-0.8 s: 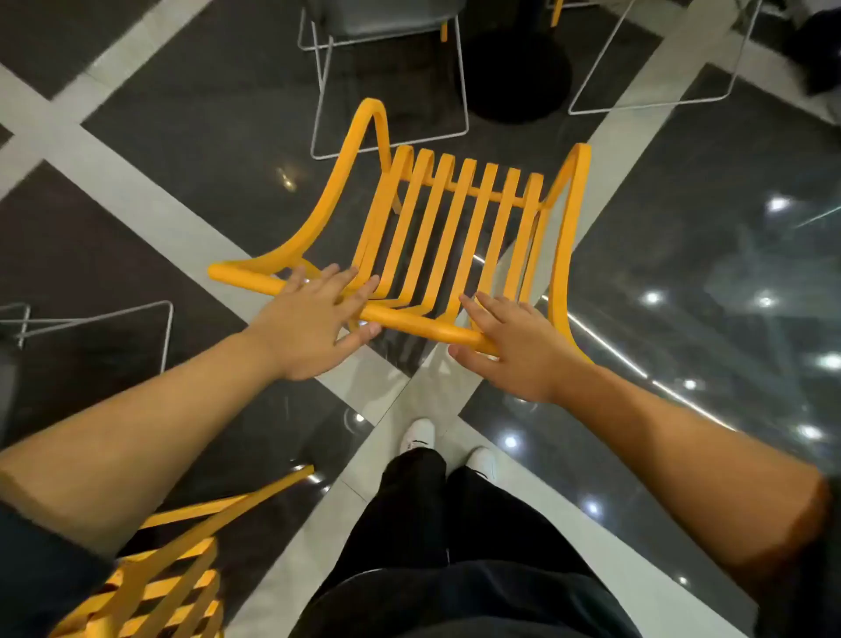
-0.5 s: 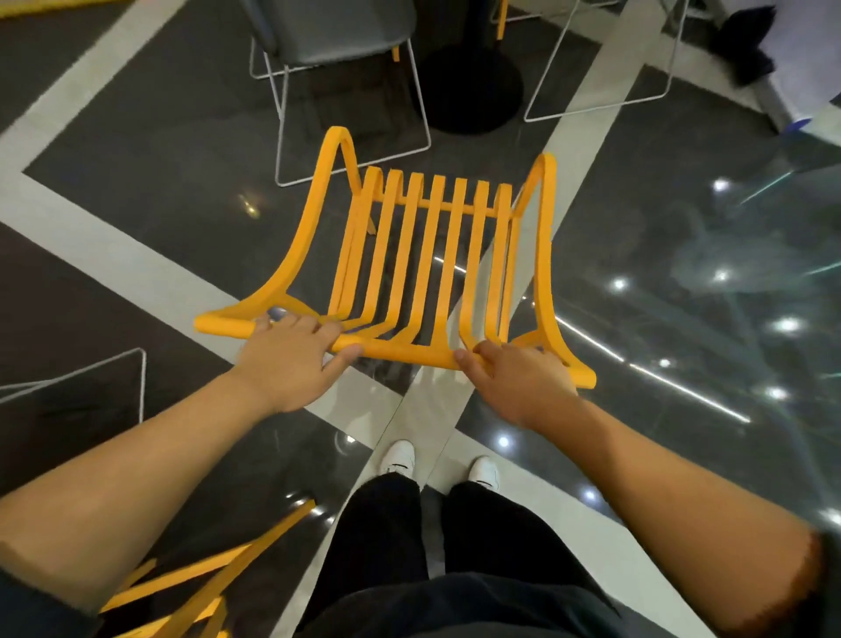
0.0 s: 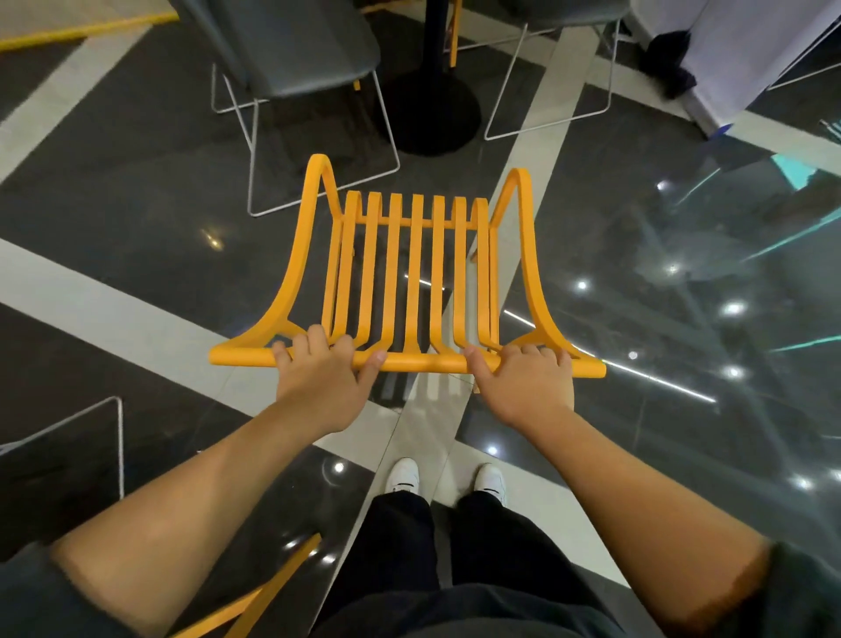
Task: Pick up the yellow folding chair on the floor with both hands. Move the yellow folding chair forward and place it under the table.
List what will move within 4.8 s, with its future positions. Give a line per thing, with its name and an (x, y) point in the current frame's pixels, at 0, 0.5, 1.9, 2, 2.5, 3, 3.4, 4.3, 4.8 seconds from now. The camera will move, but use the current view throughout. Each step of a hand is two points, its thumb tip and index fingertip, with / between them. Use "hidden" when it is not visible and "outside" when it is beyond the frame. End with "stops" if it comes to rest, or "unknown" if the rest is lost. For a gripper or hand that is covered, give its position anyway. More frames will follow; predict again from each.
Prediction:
yellow slatted chair: (413, 283) (412, 288) (586, 261) (596, 256) (627, 210) (644, 153) (620, 112) (605, 45) (595, 43)
left hand: (379, 354)/(339, 372) (376, 358)/(337, 371) (584, 298)/(530, 310) (601, 293)/(543, 306) (635, 247)/(584, 264) (654, 178)/(598, 203) (631, 136)/(584, 165) (612, 76)/(572, 111) (602, 81)/(571, 105)
right hand: (473, 345)/(507, 361) (474, 348)/(501, 372) (667, 276)/(684, 292) (677, 272)/(694, 288) (708, 223)/(722, 239) (709, 148)/(719, 167) (689, 110)/(705, 131) (666, 59)/(677, 82) (661, 51)/(672, 73)

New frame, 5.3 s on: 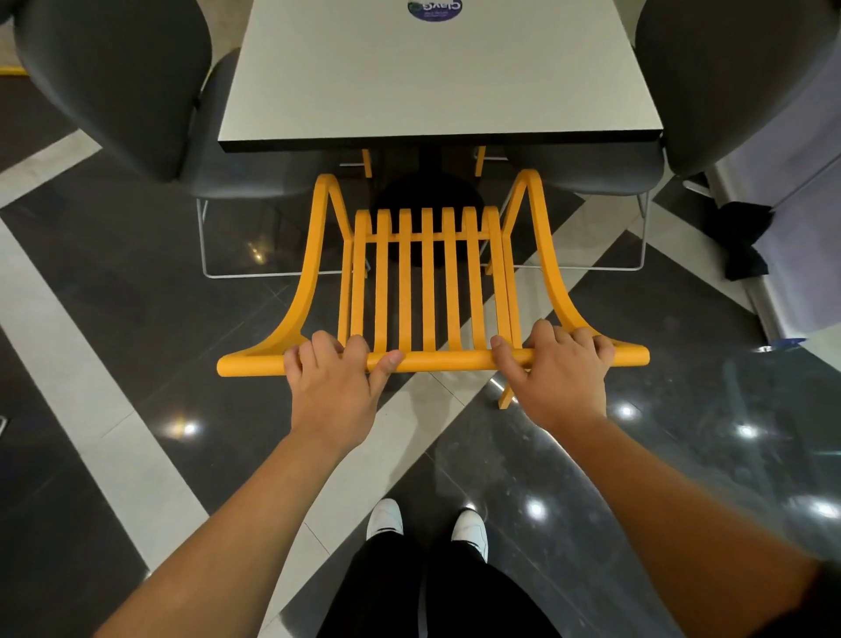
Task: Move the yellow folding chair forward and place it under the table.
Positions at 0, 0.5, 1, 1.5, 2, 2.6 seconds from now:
left hand: (387, 356)/(352, 368) (347, 358)/(312, 373) (373, 355)/(338, 375) (376, 358)/(342, 370) (382, 352)/(351, 366) (406, 334)/(379, 361)
right hand: (503, 336)/(534, 363) (461, 340)/(497, 361) (484, 337)/(519, 354) (492, 343)/(523, 368) (495, 336)/(527, 360) (520, 313)/(520, 316)

